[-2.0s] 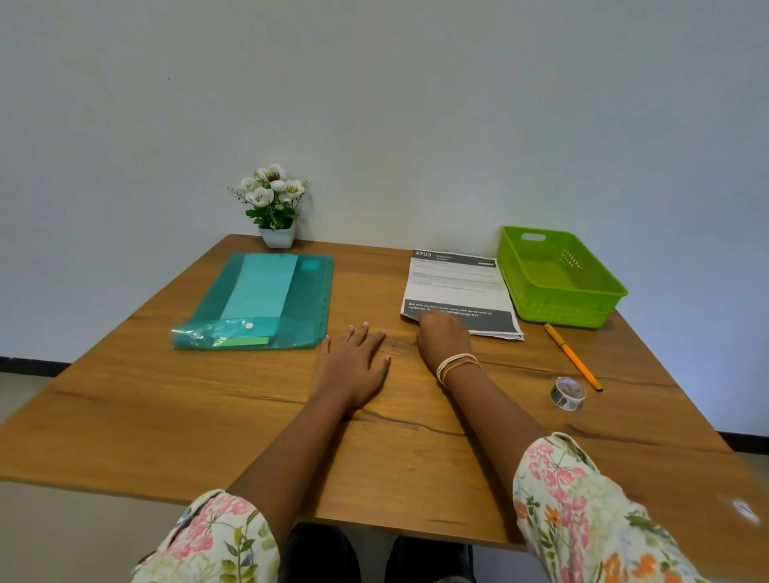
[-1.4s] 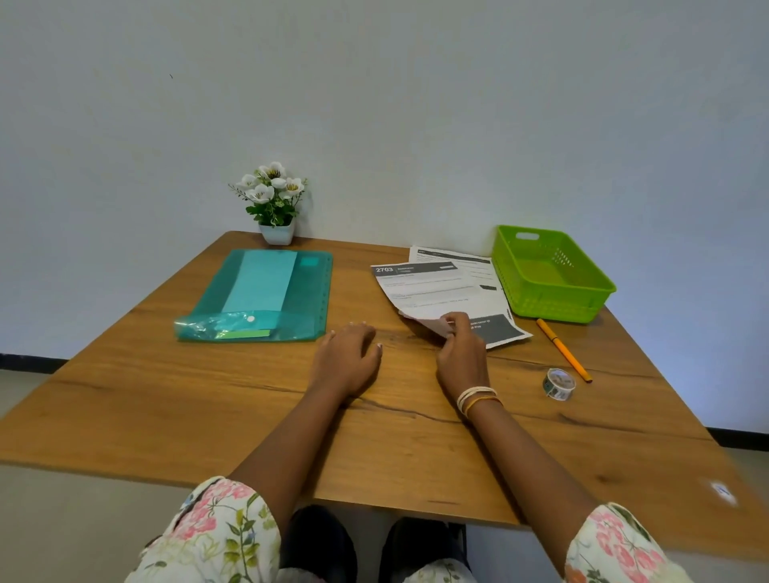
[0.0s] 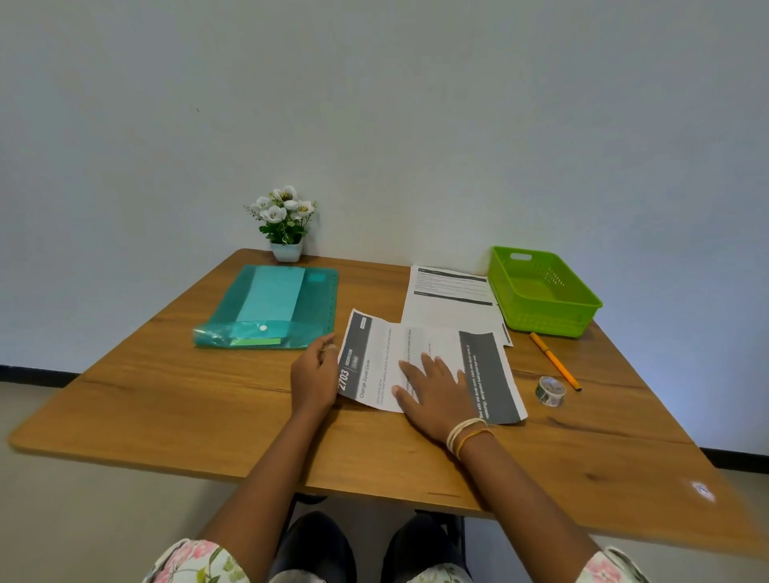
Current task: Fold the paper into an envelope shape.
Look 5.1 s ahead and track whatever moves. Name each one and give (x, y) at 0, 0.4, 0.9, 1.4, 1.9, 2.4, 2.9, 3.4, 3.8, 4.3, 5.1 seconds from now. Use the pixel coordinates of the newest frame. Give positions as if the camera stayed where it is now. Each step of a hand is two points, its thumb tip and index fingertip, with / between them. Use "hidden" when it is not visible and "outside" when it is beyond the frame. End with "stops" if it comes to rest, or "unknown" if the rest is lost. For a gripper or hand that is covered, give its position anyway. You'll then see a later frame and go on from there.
printed paper sheet: (427, 367) (432, 361) (438, 367) (434, 372) (427, 372) (427, 364) (429, 378) (426, 376) (424, 363) (436, 384) (423, 378)
left hand: (328, 346)/(334, 336) (360, 347)/(371, 341) (385, 377)/(391, 369) (387, 364)/(380, 346) (368, 366)/(361, 350) (377, 357)/(381, 352) (416, 370)/(422, 366) (400, 369)/(398, 347) (397, 362)/(394, 338) (413, 375)/(422, 361) (417, 384)/(414, 353)
right hand: (396, 386)/(403, 359) (403, 383)/(406, 364) (431, 371)/(430, 353) (439, 361)/(431, 354) (422, 376)/(427, 355) (408, 374)/(410, 367) (433, 364)/(432, 359) (447, 384)/(442, 372) (414, 366)/(416, 384) (456, 380)/(445, 361) (426, 382)/(427, 354)

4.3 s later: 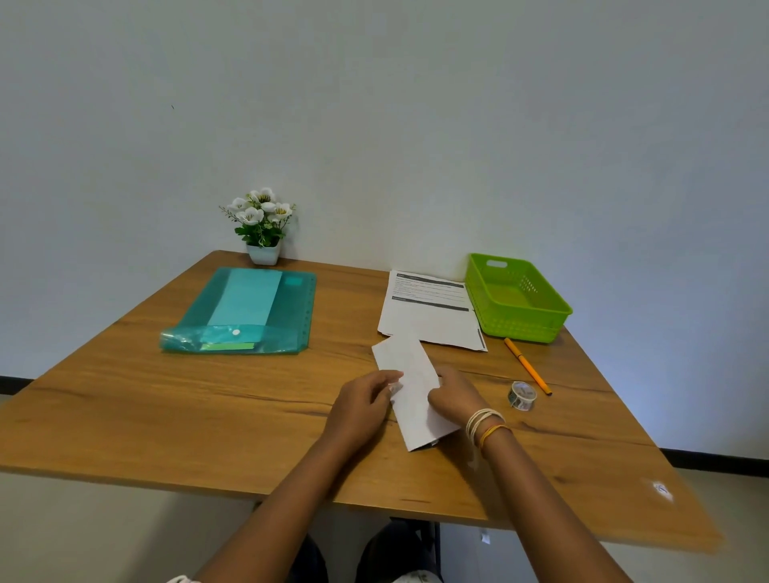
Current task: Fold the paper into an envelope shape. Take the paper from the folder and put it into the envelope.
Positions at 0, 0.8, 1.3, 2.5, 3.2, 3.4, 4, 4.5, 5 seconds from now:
printed paper sheet: (413, 391) (402, 381) (408, 385) (402, 366) stops
teal plastic folder: (246, 310) (246, 310) (246, 310) (246, 310) (264, 308) (267, 310) (267, 310) (265, 319) (261, 316)
left hand: (391, 381)/(399, 368) (394, 390)/(392, 360) (371, 385)/(366, 355) (283, 361)/(268, 337) (261, 361)/(272, 345) (229, 344)/(238, 327) (215, 333)/(236, 343) (242, 360)/(237, 336) (233, 334)/(231, 335)
right hand: (432, 387)/(422, 367) (403, 388)/(405, 360) (440, 396)/(451, 370) (321, 363)/(322, 352) (276, 346)/(283, 332) (279, 346)/(286, 334) (286, 345)/(285, 343) (284, 382)/(300, 382) (278, 344)/(278, 335)

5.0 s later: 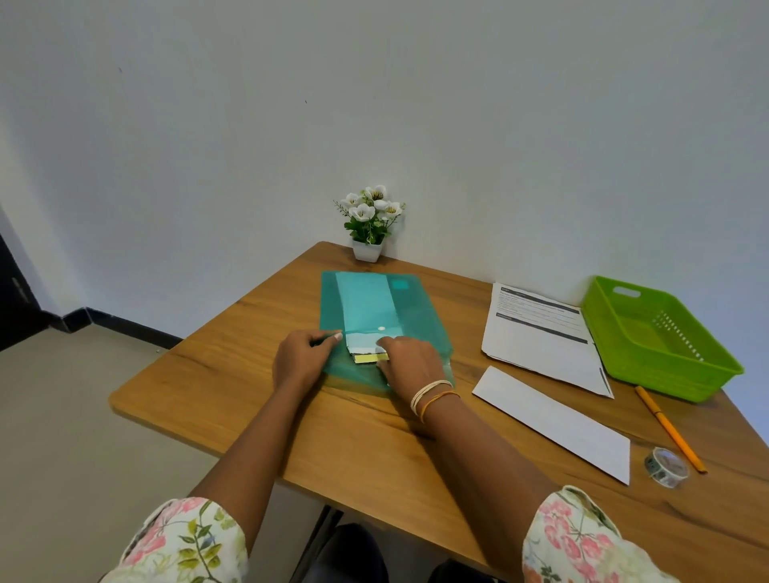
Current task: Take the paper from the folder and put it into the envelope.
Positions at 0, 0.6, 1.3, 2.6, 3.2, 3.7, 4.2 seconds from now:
teal plastic folder: (380, 325) (375, 324) (377, 324) (367, 316) stops
white envelope with yellow strip: (369, 314) (364, 312) (371, 330) (465, 354) (416, 364) (444, 371) (447, 369)
left hand: (339, 332)/(336, 331) (339, 334)/(337, 331) (340, 337)/(340, 331) (360, 359)/(366, 340) (388, 368)/(384, 339) (477, 415)/(463, 371) (471, 404)/(462, 375)
right hand: (381, 349)/(381, 339) (381, 353)/(387, 355) (384, 370)/(407, 368) (505, 376)/(501, 375) (454, 402)/(445, 383) (486, 396)/(478, 393) (490, 396)/(477, 394)

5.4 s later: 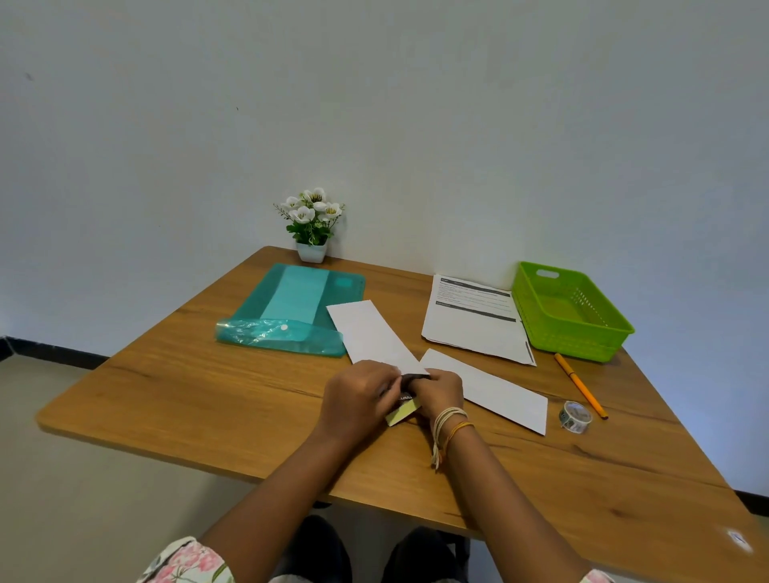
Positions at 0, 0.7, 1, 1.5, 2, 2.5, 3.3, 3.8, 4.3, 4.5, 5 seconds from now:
printed paper sheet: (490, 389) (490, 389) (490, 389) (471, 386) (462, 398) (466, 386) (418, 421) (403, 410) (395, 396) (395, 378) (398, 379)
white envelope with yellow strip: (375, 344) (375, 348) (376, 348) (355, 338) (347, 331) stops
left hand: (402, 384)/(400, 371) (377, 317)/(391, 340) (391, 330)/(393, 343) (359, 313)/(372, 331) (334, 305)/(368, 318) (330, 311)/(362, 322) (331, 308)/(364, 319) (338, 305)/(373, 325) (332, 306)/(366, 320) (339, 305)/(369, 321) (347, 309)/(366, 322)
right hand: (404, 376)/(401, 379) (404, 372)/(419, 347) (398, 367)/(402, 353) (455, 358)/(467, 345) (440, 374)/(462, 375) (454, 358)/(444, 355) (394, 399)/(402, 403) (389, 398)/(387, 396) (389, 394)/(391, 412) (408, 398)/(408, 403) (410, 400)/(411, 404)

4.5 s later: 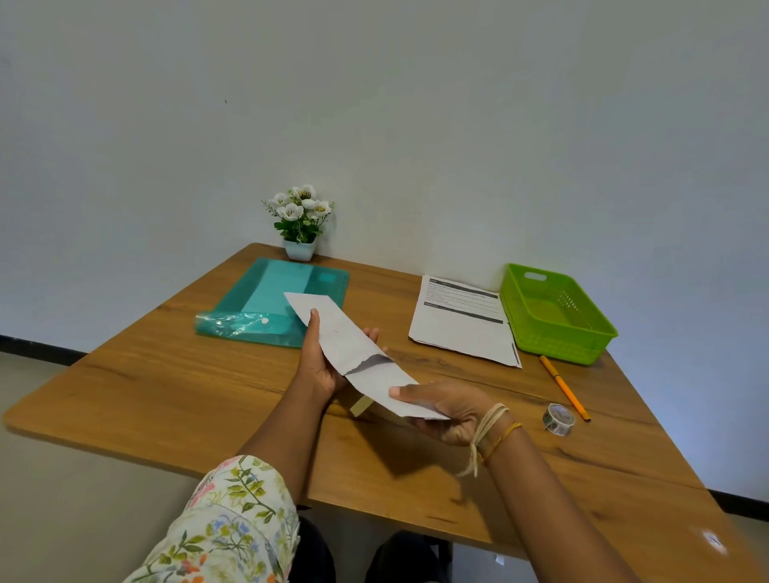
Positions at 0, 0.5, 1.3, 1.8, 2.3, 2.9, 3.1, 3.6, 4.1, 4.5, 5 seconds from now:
white envelope with yellow strip: (335, 331) (339, 333) (348, 334) (369, 345) (378, 350) (391, 349) (394, 346) (395, 348) (392, 346) (389, 331) (385, 323)
left hand: (325, 305)/(356, 322) (334, 309)/(353, 323) (347, 313)/(364, 326) (379, 353)/(378, 341) (385, 350)/(377, 343) (407, 374)/(411, 366) (404, 376)/(410, 361) (405, 379)/(411, 363) (406, 380)/(411, 365) (426, 383)/(423, 366) (403, 349)/(403, 335)
right hand: (392, 400)/(393, 406) (395, 403)/(396, 407) (368, 376)/(373, 381) (415, 366)/(414, 372) (421, 368)/(427, 367) (450, 362)/(461, 369) (457, 377)/(448, 385) (461, 368)/(459, 364) (442, 372)/(466, 360) (428, 364)/(434, 359) (409, 335)/(410, 335)

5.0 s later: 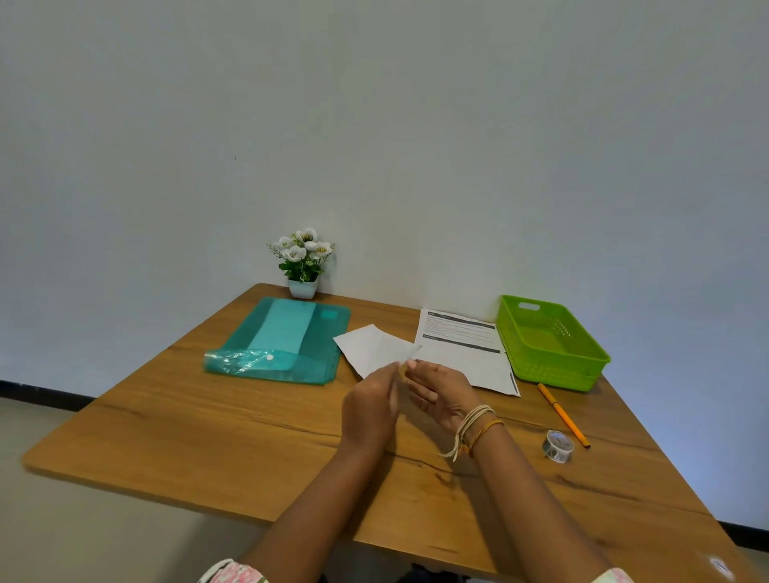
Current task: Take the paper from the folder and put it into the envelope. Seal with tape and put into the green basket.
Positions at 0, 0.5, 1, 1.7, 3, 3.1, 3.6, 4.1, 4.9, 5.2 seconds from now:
white envelope with yellow strip: (375, 350) (413, 328) (416, 415) (400, 405) stops
small patterned tape roll: (558, 446) (558, 446) (558, 446) (555, 440) (424, 399) (423, 400) (421, 402) (422, 402) (394, 371) (394, 371)
small piece of tape: hidden hidden hidden hidden hidden hidden hidden (450, 384) (464, 386) (467, 388)
left hand: (400, 377)/(399, 364) (345, 327)/(339, 315) (330, 391)/(335, 389) (405, 406)/(405, 392) (424, 418)/(418, 386) (426, 417)/(419, 387) (429, 414)/(421, 394) (425, 414)/(414, 388) (449, 399)/(445, 370) (463, 403)/(460, 389)
right hand: (405, 365)/(407, 365) (452, 353)/(451, 359) (485, 432)/(487, 434) (552, 437)/(567, 437) (437, 398)/(440, 375) (434, 404)/(430, 378) (432, 404)/(429, 391) (455, 390)/(455, 389) (467, 395)/(466, 394) (466, 393)/(470, 395)

